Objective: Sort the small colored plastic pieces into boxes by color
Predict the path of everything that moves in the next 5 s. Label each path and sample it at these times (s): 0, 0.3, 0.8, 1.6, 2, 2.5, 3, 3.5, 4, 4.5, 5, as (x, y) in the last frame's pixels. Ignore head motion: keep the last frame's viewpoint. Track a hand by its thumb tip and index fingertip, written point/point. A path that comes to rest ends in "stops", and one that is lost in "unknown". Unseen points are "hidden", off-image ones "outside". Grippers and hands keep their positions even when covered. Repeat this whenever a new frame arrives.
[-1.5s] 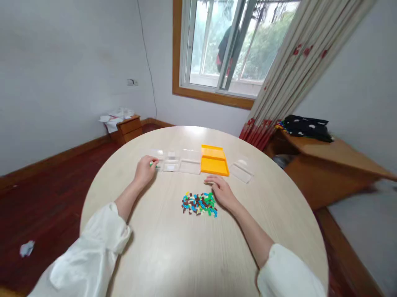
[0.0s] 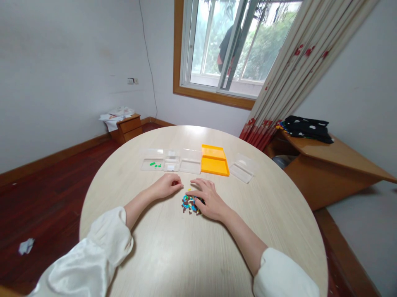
yellow plastic piece: (189, 191) (190, 189) (191, 188) (192, 188) (198, 179) (205, 171) (211, 163) hidden hidden hidden hidden
cream plastic piece: hidden hidden hidden (205, 181) (205, 181) (205, 181) (205, 181) (205, 181) (206, 181) (203, 180) (173, 158)
left hand: (183, 185)/(179, 189) (183, 184)/(179, 188) (183, 181)/(181, 186) (192, 189)/(196, 187) (193, 189)/(195, 192) (190, 187)/(192, 192) (208, 162)/(212, 164) (196, 169)/(196, 171) (204, 183)/(204, 183) (200, 182)/(201, 185) (171, 157)/(174, 159)
right hand: (196, 198)/(186, 195) (200, 192)/(190, 188) (200, 188)/(191, 185) (216, 178)/(209, 176) (222, 177)/(216, 176) (221, 178)/(215, 177) (217, 183)/(210, 183) (215, 185)/(206, 180) (216, 183)/(207, 176) stops

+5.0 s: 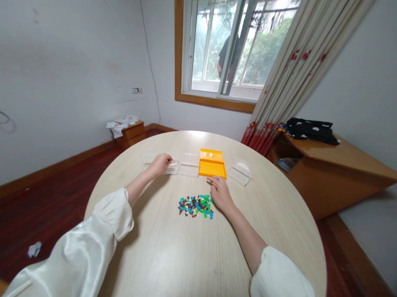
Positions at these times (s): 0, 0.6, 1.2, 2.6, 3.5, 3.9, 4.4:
brown plastic piece: hidden hidden hidden hidden (186, 185) (185, 182) (184, 171)
left hand: (170, 161)/(173, 163) (172, 168)/(171, 171) (177, 178)/(176, 182) (194, 193)/(198, 194) (186, 186)/(187, 188) (185, 183)/(187, 182) (182, 171)/(185, 171)
right hand: (214, 186)/(205, 179) (206, 191)/(196, 191) (200, 197)/(189, 197) (207, 189)/(198, 187) (206, 191)/(195, 186) (204, 193)/(193, 187) (203, 193)/(192, 186)

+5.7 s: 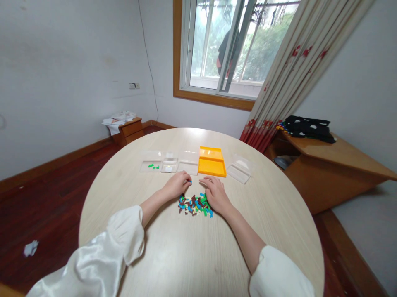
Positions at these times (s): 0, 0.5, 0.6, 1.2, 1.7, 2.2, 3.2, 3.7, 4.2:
blue plastic piece: (190, 182) (223, 170) (229, 168) (235, 174) stops
green plastic piece: hidden (217, 201) (217, 201) (217, 201) (216, 200) (212, 190) stops
left hand: (189, 183)/(191, 184) (222, 170)/(225, 170) (228, 167)/(230, 167) (213, 175)/(206, 179) (185, 182)/(183, 185) (184, 184)/(183, 188) (185, 185)/(185, 188) stops
right hand: (208, 189)/(199, 182) (228, 199)/(217, 193) (227, 199)/(216, 192) (226, 197)/(218, 200) (225, 200)/(214, 199) (222, 203)/(211, 203) (221, 198)/(210, 197) stops

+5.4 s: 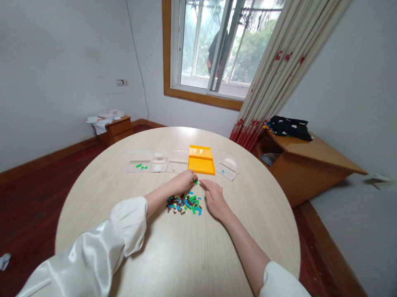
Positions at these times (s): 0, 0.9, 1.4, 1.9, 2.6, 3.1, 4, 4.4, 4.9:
green plastic piece: (195, 182) hidden hidden hidden (184, 182) (175, 180) (159, 178) (134, 163) (135, 168)
left hand: (194, 183)/(196, 185) (192, 183)/(196, 184) (190, 184)/(194, 186) (181, 181)/(185, 185) (181, 182)/(184, 183) (180, 182)/(182, 183) (155, 183)/(159, 182) (135, 163)/(139, 162) (152, 183)/(156, 184)
right hand: (207, 191)/(198, 182) (212, 190)/(205, 179) (212, 190)/(204, 178) (212, 190)/(204, 179) (212, 190)/(204, 179) (211, 190)/(204, 179) (201, 180)/(195, 173) (201, 180)/(194, 173) (198, 181)/(191, 179)

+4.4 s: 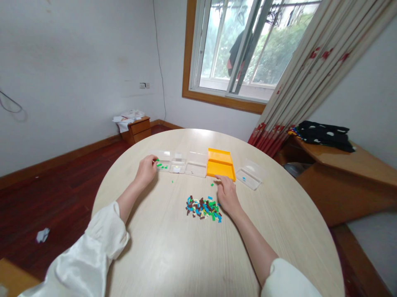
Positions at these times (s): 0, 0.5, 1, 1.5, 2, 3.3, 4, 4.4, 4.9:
green plastic piece: (212, 185) (212, 184) (206, 185) (203, 185) (201, 184) (166, 167) stops
left hand: (156, 162)/(160, 161) (171, 182)/(174, 184) (178, 181)/(179, 184) (199, 185)/(205, 183) (199, 185)/(202, 187) (169, 166)/(170, 168) (187, 187)/(191, 188) (189, 191)/(192, 194) (187, 188)/(189, 190)
right hand: (221, 185)/(214, 177) (218, 186)/(210, 183) (215, 189)/(207, 186) (217, 187)/(207, 179) (217, 188)/(208, 180) (201, 200)/(191, 199) (204, 198)/(194, 196) (204, 197)/(195, 198) (201, 201)/(190, 200)

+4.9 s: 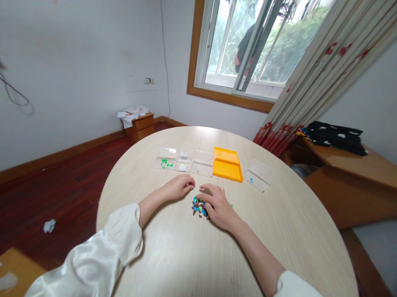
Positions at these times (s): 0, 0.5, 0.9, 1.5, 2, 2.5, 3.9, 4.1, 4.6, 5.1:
brown plastic piece: (194, 186) (195, 169) hidden hidden hidden hidden (192, 175) stops
left hand: (192, 186)/(195, 189) (195, 171)/(197, 170) (191, 168)/(194, 165) (192, 178)/(195, 179) (194, 180)/(196, 170) (194, 188)/(196, 174) (192, 176)/(192, 179) (197, 188)/(199, 190) (195, 196)/(198, 200) (194, 199)/(201, 205)
right hand: (207, 201)/(196, 199) (208, 199)/(197, 197) (209, 198)/(201, 201) (220, 191)/(212, 189) (217, 191)/(209, 184) (212, 198)/(200, 194) (211, 202)/(198, 200) (214, 198)/(203, 198) (217, 196)/(210, 201) (217, 197)/(210, 202)

